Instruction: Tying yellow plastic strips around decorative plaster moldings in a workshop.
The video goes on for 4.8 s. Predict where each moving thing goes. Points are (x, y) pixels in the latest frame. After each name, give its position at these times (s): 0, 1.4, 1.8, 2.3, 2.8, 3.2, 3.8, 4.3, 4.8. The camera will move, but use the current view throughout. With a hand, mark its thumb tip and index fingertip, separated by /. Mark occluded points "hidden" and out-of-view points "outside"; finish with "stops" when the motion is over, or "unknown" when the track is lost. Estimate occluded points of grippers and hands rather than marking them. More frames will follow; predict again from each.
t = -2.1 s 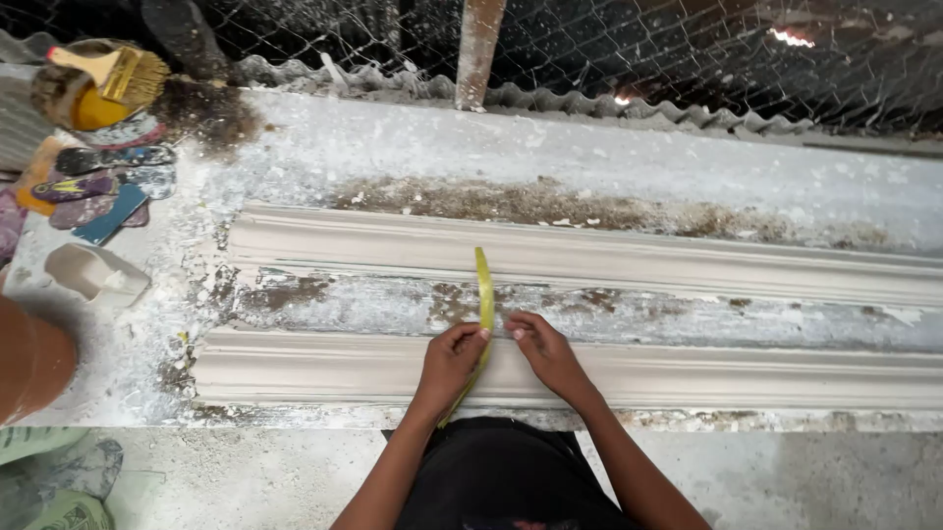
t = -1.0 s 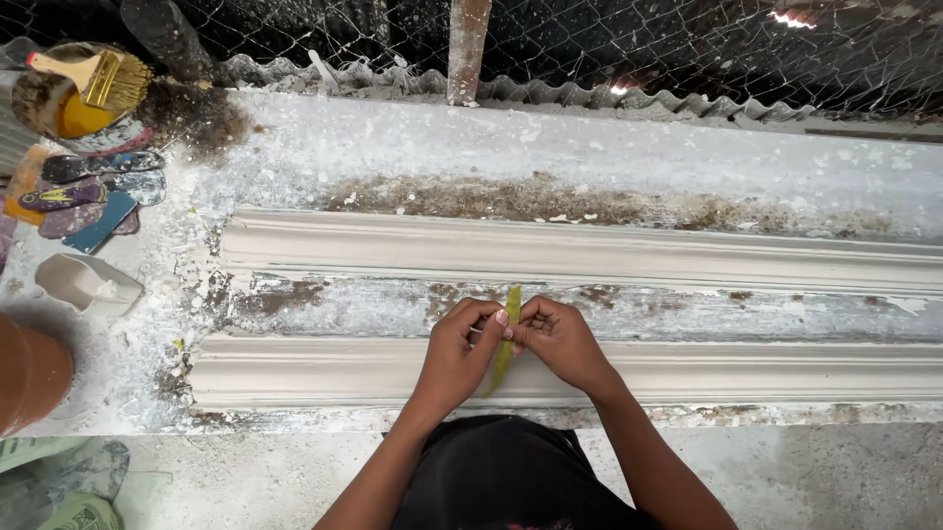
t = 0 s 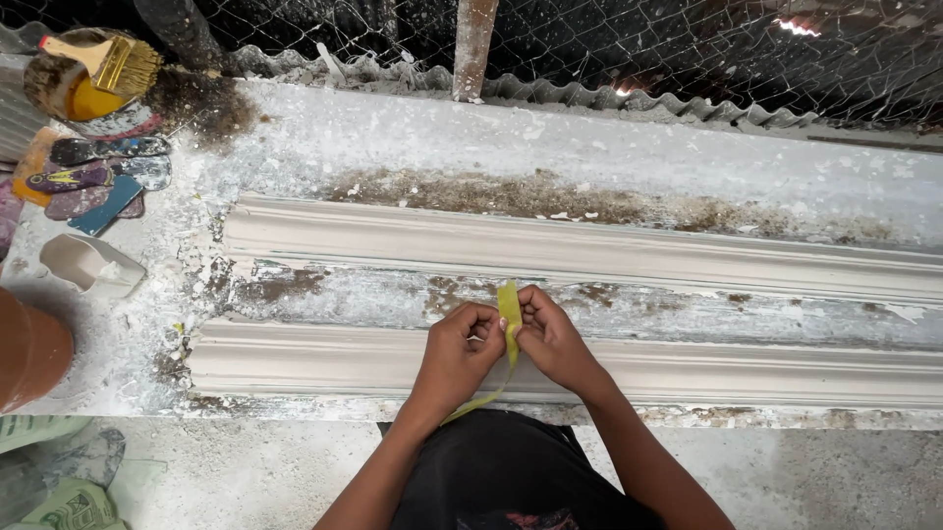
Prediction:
yellow plastic strip: (511, 353) (602, 322) (502, 354) (515, 355) (510, 353) (564, 366) (560, 325) (510, 350) (510, 346)
yellow plastic strip: hidden hidden hidden hidden hidden (472, 327) (421, 331) (412, 322) (412, 322)
left hand: (506, 327)/(502, 323) (375, 257)/(361, 244) (498, 324)/(499, 310) (510, 331)/(511, 320) (502, 328)/(500, 314) (442, 300)/(443, 294) (365, 290)/(325, 277) (514, 321)/(518, 305) (512, 324)/(509, 317)
right hand: (513, 330)/(508, 317) (620, 286)/(608, 285) (505, 324)/(506, 320) (513, 329)/(515, 322) (509, 324)/(508, 320) (602, 369)/(603, 360) (576, 307)/(567, 307) (521, 327)/(519, 315) (518, 330)/(516, 323)

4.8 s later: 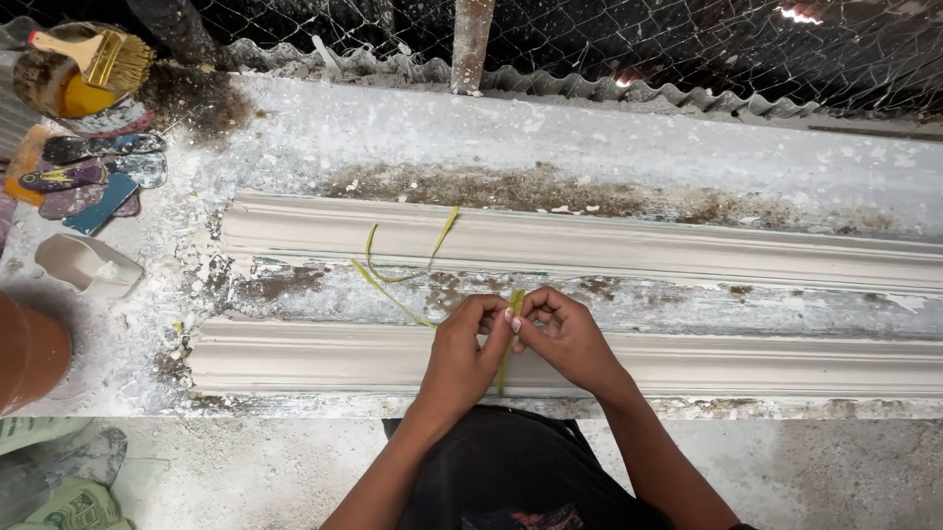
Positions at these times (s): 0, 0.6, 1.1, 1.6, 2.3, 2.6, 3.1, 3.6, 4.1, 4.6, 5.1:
yellow plastic strip: (508, 339) (501, 344) (505, 331) (502, 337) (502, 345) (503, 325) (697, 278) (486, 367) (499, 360) (514, 346) (516, 337)
yellow plastic strip: hidden hidden hidden hidden hidden (478, 316) (411, 322) (384, 305) stops
left hand: (510, 316)/(507, 309) (507, 317)/(498, 314) (517, 328)/(510, 311) (501, 314)/(501, 308) (501, 316)/(494, 308) (458, 296)/(460, 291) (344, 288)/(343, 291) (507, 353)/(482, 298) (461, 304)/(485, 317) (501, 317)/(512, 331) (492, 316)/(476, 281)
right hand: (517, 322)/(515, 315) (518, 323)/(517, 313) (526, 310)/(519, 310) (515, 317)/(514, 313) (507, 317)/(504, 312) (536, 306)/(530, 304) (792, 287)/(782, 283) (536, 285)/(529, 289) (510, 299)/(495, 310) (524, 288)/(498, 286) (508, 307)/(499, 318)

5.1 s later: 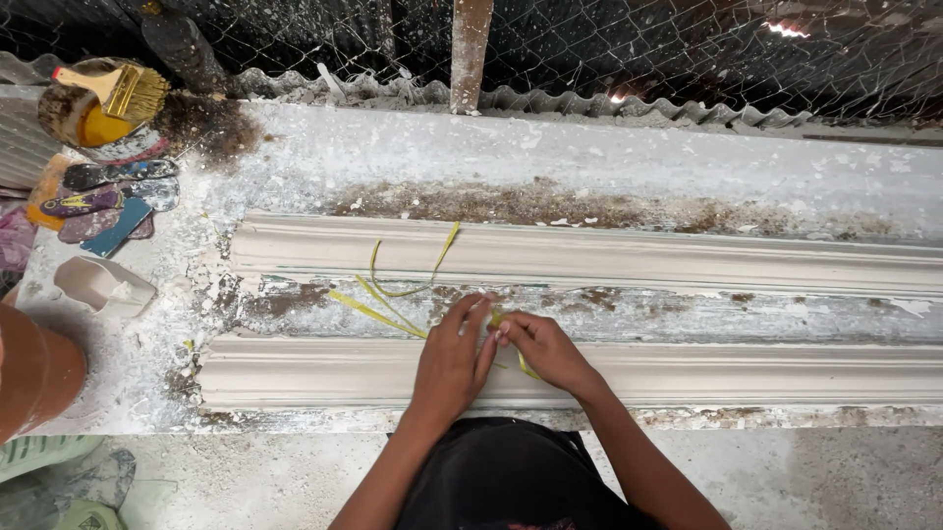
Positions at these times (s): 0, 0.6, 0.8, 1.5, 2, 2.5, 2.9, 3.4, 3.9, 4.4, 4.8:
yellow plastic strip: (516, 350) (525, 302) (545, 293) (510, 308) (504, 320) (498, 334) (497, 344) (453, 354) (400, 428) (389, 489) (338, 507)
left hand: (490, 329)/(475, 295) (475, 311)/(481, 304) (496, 315)/(502, 311) (509, 354)/(509, 341) (512, 382)/(520, 385) (496, 334)/(502, 333) (486, 331)/(494, 335) (442, 359)/(446, 352) (399, 454)/(398, 443) (377, 511)/(384, 500) (332, 529)/(341, 513)
right hand: (509, 322)/(500, 333) (530, 315)/(515, 298) (506, 319)/(489, 301) (515, 328)/(508, 333) (516, 383)/(503, 381) (504, 329)/(505, 327) (498, 345)/(507, 325) (457, 358)/(468, 350) (414, 415)/(410, 412) (382, 466)/(378, 458) (355, 503)/(332, 500)

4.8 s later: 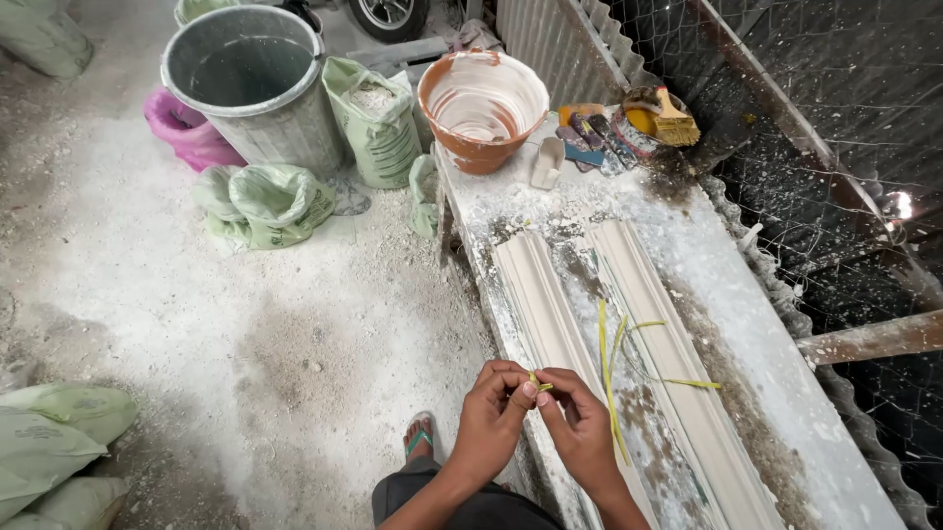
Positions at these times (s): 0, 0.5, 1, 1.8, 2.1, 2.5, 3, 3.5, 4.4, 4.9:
yellow plastic strip: (538, 384) (531, 374) (524, 363) (551, 377) (529, 380) (542, 399) (523, 364) (504, 384) (526, 385) (529, 372)
left hand: (530, 386)/(535, 388) (520, 361)/(520, 370) (522, 373)/(518, 364) (529, 390)/(538, 387) (506, 370)/(514, 379) (514, 386)/(495, 418) (482, 357)/(492, 362) (498, 355)/(511, 355) (524, 385)/(509, 389) (474, 367)/(495, 387)
right hand: (540, 396)/(535, 377) (530, 375)/(528, 368) (535, 367)/(532, 360) (529, 382)/(529, 356) (542, 377)/(532, 385) (569, 400)/(565, 412) (561, 372)/(557, 367) (528, 409)/(535, 414) (553, 383)/(555, 390) (563, 372)/(562, 374)

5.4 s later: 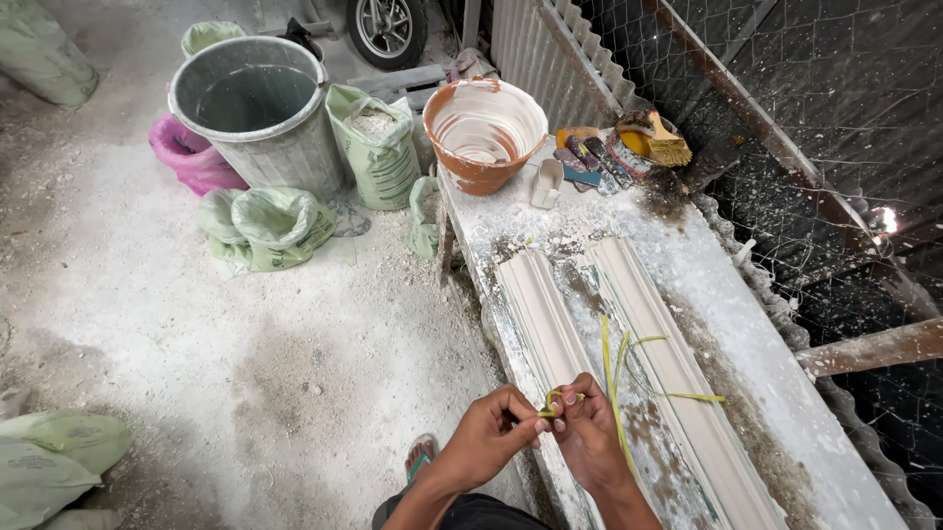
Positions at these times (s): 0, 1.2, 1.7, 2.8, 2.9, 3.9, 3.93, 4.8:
yellow plastic strip: (550, 406) (585, 415) (587, 431) (567, 335) stops
yellow plastic strip: (609, 377) (609, 377) (609, 377) (646, 412) (657, 408) (497, 393) (497, 394) (514, 418)
left hand: (542, 422)/(535, 427) (552, 433)/(559, 429) (553, 425)/(559, 428) (539, 395)/(527, 373) (545, 422)/(541, 408) (480, 362)/(503, 371) (482, 363)/(503, 371) (486, 375)/(505, 382)
right hand: (570, 394)/(569, 397) (613, 401)/(614, 404) (605, 430)/(606, 422) (636, 471)/(635, 468) (648, 470)/(649, 467) (564, 403)/(546, 398) (566, 395)/(547, 396) (524, 353)/(514, 370)

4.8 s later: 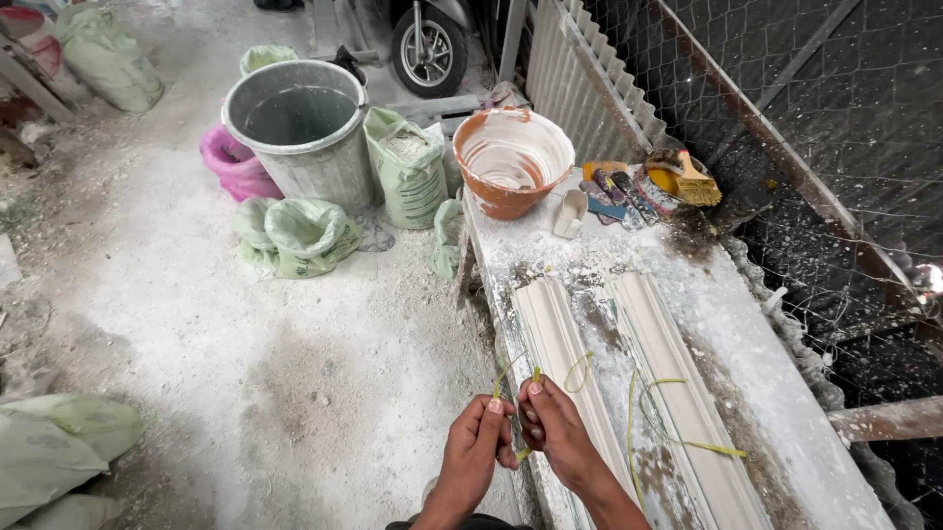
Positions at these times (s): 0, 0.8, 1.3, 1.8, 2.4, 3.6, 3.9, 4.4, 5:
yellow plastic strip: (520, 452) (505, 402) (508, 409) (527, 465) (515, 438) (552, 392) (530, 419) (512, 445) (531, 480)
left hand: (495, 406)/(513, 414) (500, 410)/(506, 407) (501, 421)/(507, 428) (501, 427)/(508, 391) (489, 424)/(489, 425) (536, 452)/(531, 447) (542, 475)/(539, 470) (568, 507)/(562, 493) (543, 507)/(557, 493)
right hand: (534, 386)/(523, 404) (520, 380)/(494, 381) (514, 385)/(497, 393) (511, 424)/(512, 427) (536, 446)/(527, 454) (544, 414)/(535, 411) (541, 454)/(538, 464) (568, 501)/(564, 499) (551, 500)/(557, 514)

